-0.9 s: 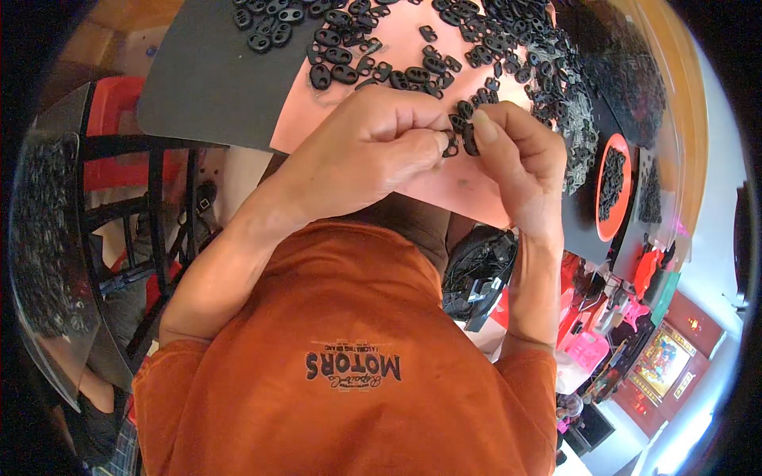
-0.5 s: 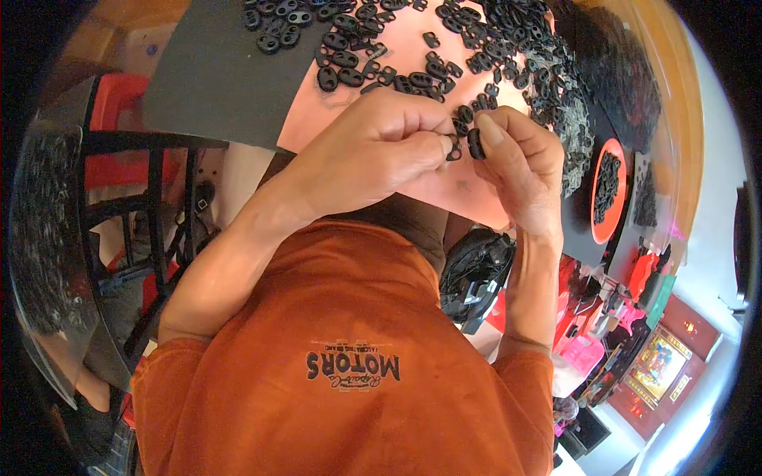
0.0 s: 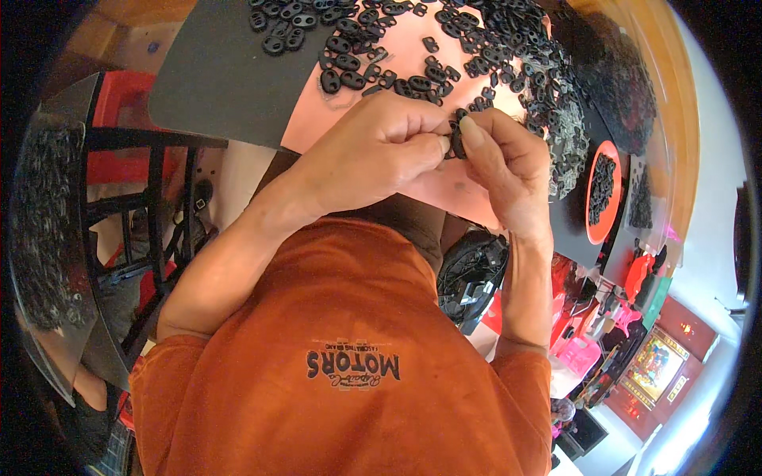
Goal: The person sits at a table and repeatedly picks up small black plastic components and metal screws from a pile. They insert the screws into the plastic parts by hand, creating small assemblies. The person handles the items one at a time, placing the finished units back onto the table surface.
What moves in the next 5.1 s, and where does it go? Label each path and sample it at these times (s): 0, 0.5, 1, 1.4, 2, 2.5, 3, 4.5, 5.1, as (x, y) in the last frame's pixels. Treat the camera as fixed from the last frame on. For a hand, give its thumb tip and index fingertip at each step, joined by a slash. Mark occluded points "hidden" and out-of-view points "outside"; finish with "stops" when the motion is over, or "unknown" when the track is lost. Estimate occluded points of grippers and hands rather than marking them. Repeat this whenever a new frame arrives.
black oval plastic cord-lock body: (458, 140) (461, 127) (451, 151) (447, 159) hidden hidden (448, 163) hidden hidden
left hand: (437, 147)/(456, 141) (445, 131)/(444, 151) (441, 134)/(431, 160) (440, 150)/(405, 162) (467, 171)/(444, 154) (458, 158)/(459, 145) (438, 143)/(408, 172) (465, 168)/(462, 179) (486, 172)/(475, 174)
right hand: (460, 128)/(460, 146) (435, 150)/(460, 120) (436, 173)/(457, 136) (419, 183)/(457, 158) (453, 162)/(469, 131) (460, 164)/(470, 145) (437, 183)/(461, 153) (487, 172)/(473, 185) (514, 170)/(494, 174)

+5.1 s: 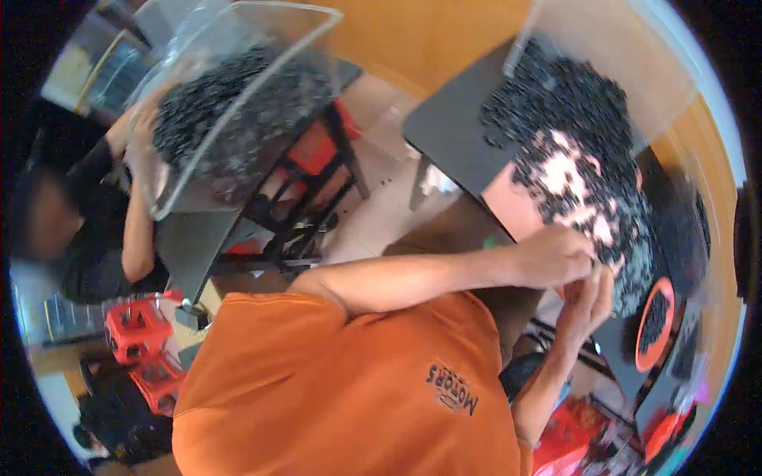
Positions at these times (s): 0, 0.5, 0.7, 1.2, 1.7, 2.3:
black oval plastic cord-lock body: hidden hidden hidden hidden (583, 275) (574, 291)
left hand: (582, 263)/(573, 268) (586, 270)/(576, 272) (589, 276)/(578, 277) (580, 268)/(578, 271) (588, 265)/(584, 274) (579, 277)/(571, 286)
right hand: (597, 269)/(585, 271) (598, 268)/(584, 276) (593, 273)/(587, 268) (578, 285)/(570, 285) (590, 282)/(576, 289) (568, 301)/(582, 292)

